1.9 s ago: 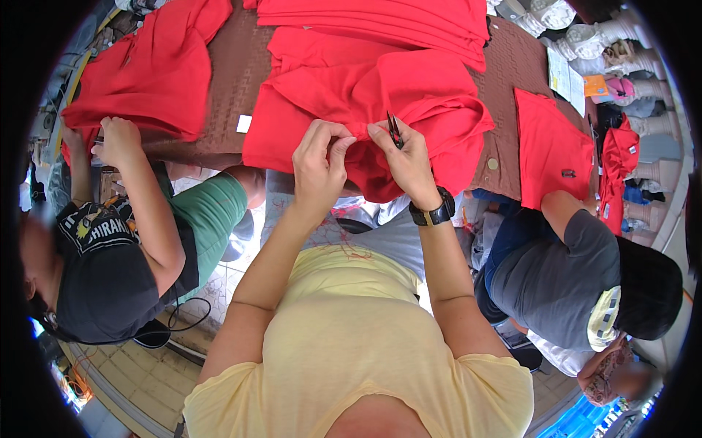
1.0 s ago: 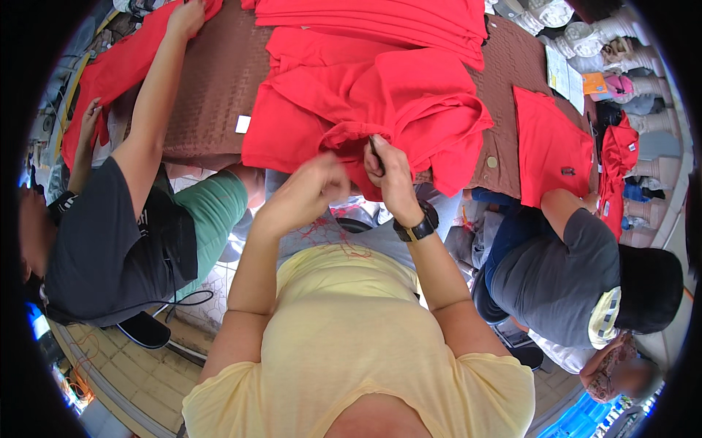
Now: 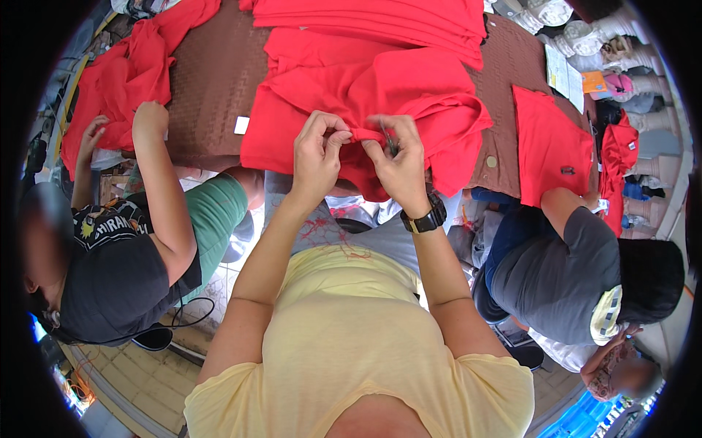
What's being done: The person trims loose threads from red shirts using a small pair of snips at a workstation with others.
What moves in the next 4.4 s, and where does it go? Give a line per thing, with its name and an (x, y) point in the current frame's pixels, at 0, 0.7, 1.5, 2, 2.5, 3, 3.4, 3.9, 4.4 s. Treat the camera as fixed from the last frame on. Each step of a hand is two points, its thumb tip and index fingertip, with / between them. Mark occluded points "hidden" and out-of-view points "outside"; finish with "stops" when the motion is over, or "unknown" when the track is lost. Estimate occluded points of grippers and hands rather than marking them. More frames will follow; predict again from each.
small black thread snips: (391, 142) (359, 151) (396, 145) (402, 121) (419, 141) (385, 151) (495, 153) (484, 155) (435, 116)
left hand: (346, 130)/(344, 130) (348, 138)/(346, 137) (324, 145)/(314, 124) (299, 208)/(304, 191) (329, 142)/(332, 141) (309, 118)/(323, 85) (293, 64)/(279, 38) (304, 125)/(331, 93) (395, 78)/(397, 73)
right hand: (373, 135)/(379, 122) (367, 146)/(355, 170) (370, 140)/(378, 135) (381, 117)/(381, 117) (401, 137)/(416, 137) (357, 149)/(374, 138) (476, 142)/(484, 139) (461, 148)/(466, 146) (416, 115)/(423, 111)

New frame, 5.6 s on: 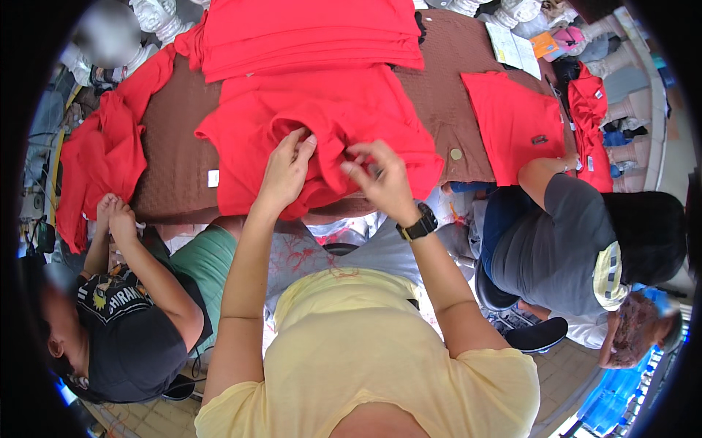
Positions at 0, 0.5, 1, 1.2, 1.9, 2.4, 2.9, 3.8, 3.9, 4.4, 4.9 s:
red shirt: (327, 137) (323, 135) (324, 136) (325, 141) (321, 145) (320, 144) (319, 143) (315, 140) stops
small black thread snips: (374, 170) (371, 141) (393, 159) (380, 171) (378, 183) (399, 142) (364, 165) (336, 187) (336, 186) (341, 182) (347, 184)
left hand: (306, 138)/(306, 135) (331, 145)/(327, 123) (332, 163)/(333, 138) (331, 160)/(333, 141) (322, 176)/(316, 164) (298, 155)/(294, 131) (312, 159)/(308, 132) (314, 159)/(314, 158) (317, 162)/(317, 162) (326, 167)/(324, 167) (318, 165)/(310, 154)
right hand: (348, 166)/(353, 149) (351, 134)/(352, 124) (370, 152)/(373, 144) (353, 162)/(358, 157) (352, 183)/(359, 176) (377, 133)/(380, 127) (338, 157)/(346, 148) (339, 167)/(330, 197) (339, 165)/(330, 198) (337, 157)/(335, 189) (340, 162)/(345, 190)

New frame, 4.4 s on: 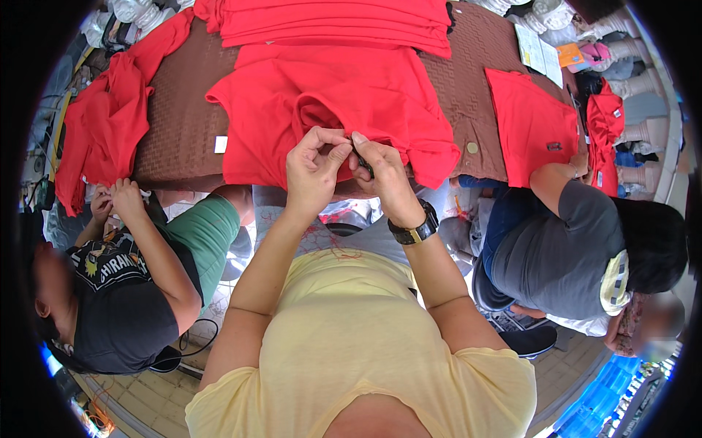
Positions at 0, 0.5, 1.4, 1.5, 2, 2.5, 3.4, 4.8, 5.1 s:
small black thread snips: (362, 161) (368, 163) (381, 164) (361, 163) (359, 153) (368, 158) (405, 133) (403, 132) (400, 129)
left hand: (348, 144)/(344, 144) (339, 141)/(331, 129) (336, 132)/(338, 128) (339, 132)/(341, 131) (348, 136)/(347, 137) (356, 147)/(355, 148) (352, 184)/(339, 160) (362, 131)/(366, 119) (366, 131)/(362, 128)
right hand: (360, 135)/(354, 167) (363, 140)/(365, 170) (375, 139)/(369, 158) (370, 144)/(360, 169) (365, 140)/(363, 174) (376, 139)/(366, 173) (378, 132)/(379, 130) (381, 127)/(384, 126) (385, 124)/(384, 140)

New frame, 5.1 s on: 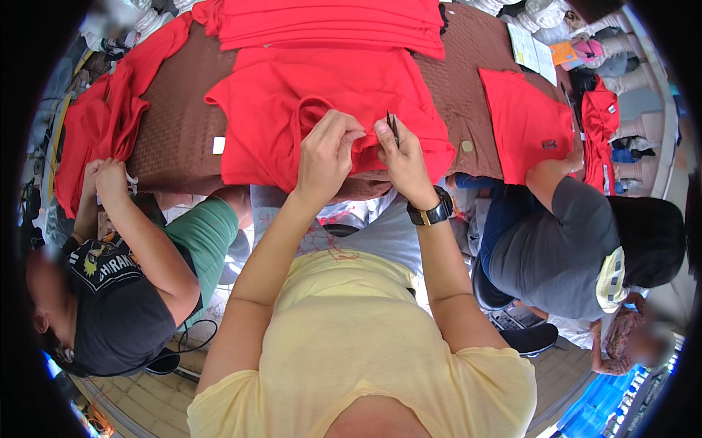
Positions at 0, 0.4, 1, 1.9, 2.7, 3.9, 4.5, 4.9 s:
small black thread snips: (393, 128) (402, 126) (400, 176) (398, 176) (409, 135) (373, 168) (374, 171) (388, 181)
left hand: (359, 131)/(356, 128) (353, 130)/(353, 136) (355, 165)/(354, 168) (341, 200)/(333, 183) (350, 156)/(360, 151) (359, 153)/(360, 151) (359, 162)/(359, 159) (362, 170)/(351, 148)
right hand: (378, 123)/(378, 139) (386, 119)/(383, 130) (405, 153)/(386, 170) (410, 147)/(389, 182) (387, 130)/(380, 123) (380, 163)/(372, 182) (381, 159)/(375, 180) (392, 162)/(380, 190)

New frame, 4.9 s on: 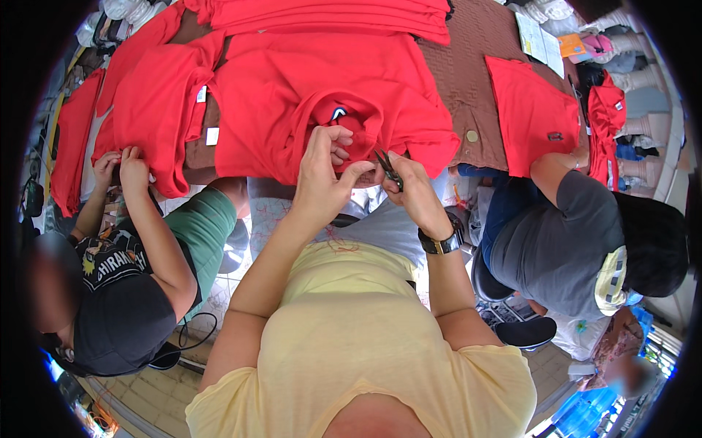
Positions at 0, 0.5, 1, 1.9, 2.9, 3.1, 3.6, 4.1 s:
red shirt: (332, 106) (332, 105) (333, 105) (329, 104) (332, 111) (327, 130) (335, 64) (333, 86)
small black thread snips: (389, 171) (404, 160) (384, 153) (365, 153) (453, 96) (434, 146) (467, 3) (391, 101)
left hand: (363, 159)/(350, 136) (368, 140)/(367, 137) (349, 132)/(349, 132) (356, 144)/(355, 146) (305, 144)/(297, 130) (240, 151)/(237, 141) outside (286, 158)/(285, 139)
right hand: (394, 151)/(381, 180) (410, 142)/(390, 160) (388, 143)/(376, 168) (367, 145)/(363, 170) (419, 95)/(420, 101) (404, 149)/(406, 150) (442, 3)/(444, 7) (376, 104)/(376, 101)

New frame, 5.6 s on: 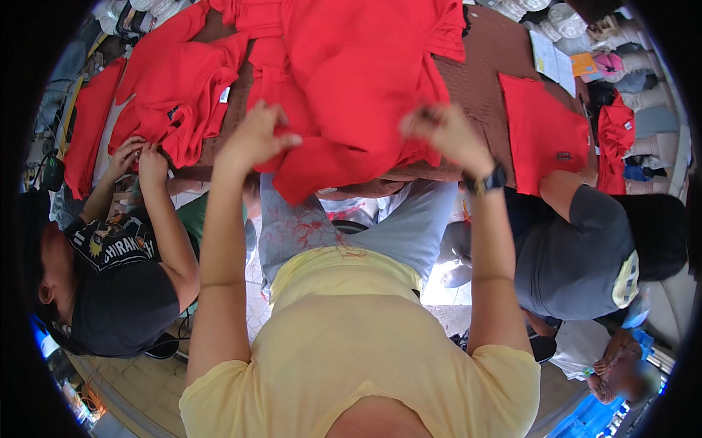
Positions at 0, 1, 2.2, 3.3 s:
red shirt: (353, 88) (372, 74) (369, 64) (362, 94)
small black thread snips: (429, 116) (435, 75) (505, 67) (414, 138)
left hand: (300, 133)/(285, 115) (352, 106)/(359, 90) (239, 46)/(268, 28) (383, 116)/(378, 105)
right hand: (408, 125)/(410, 128) (400, 77)/(407, 68) (488, 70)/(485, 54) (381, 140)/(408, 130)

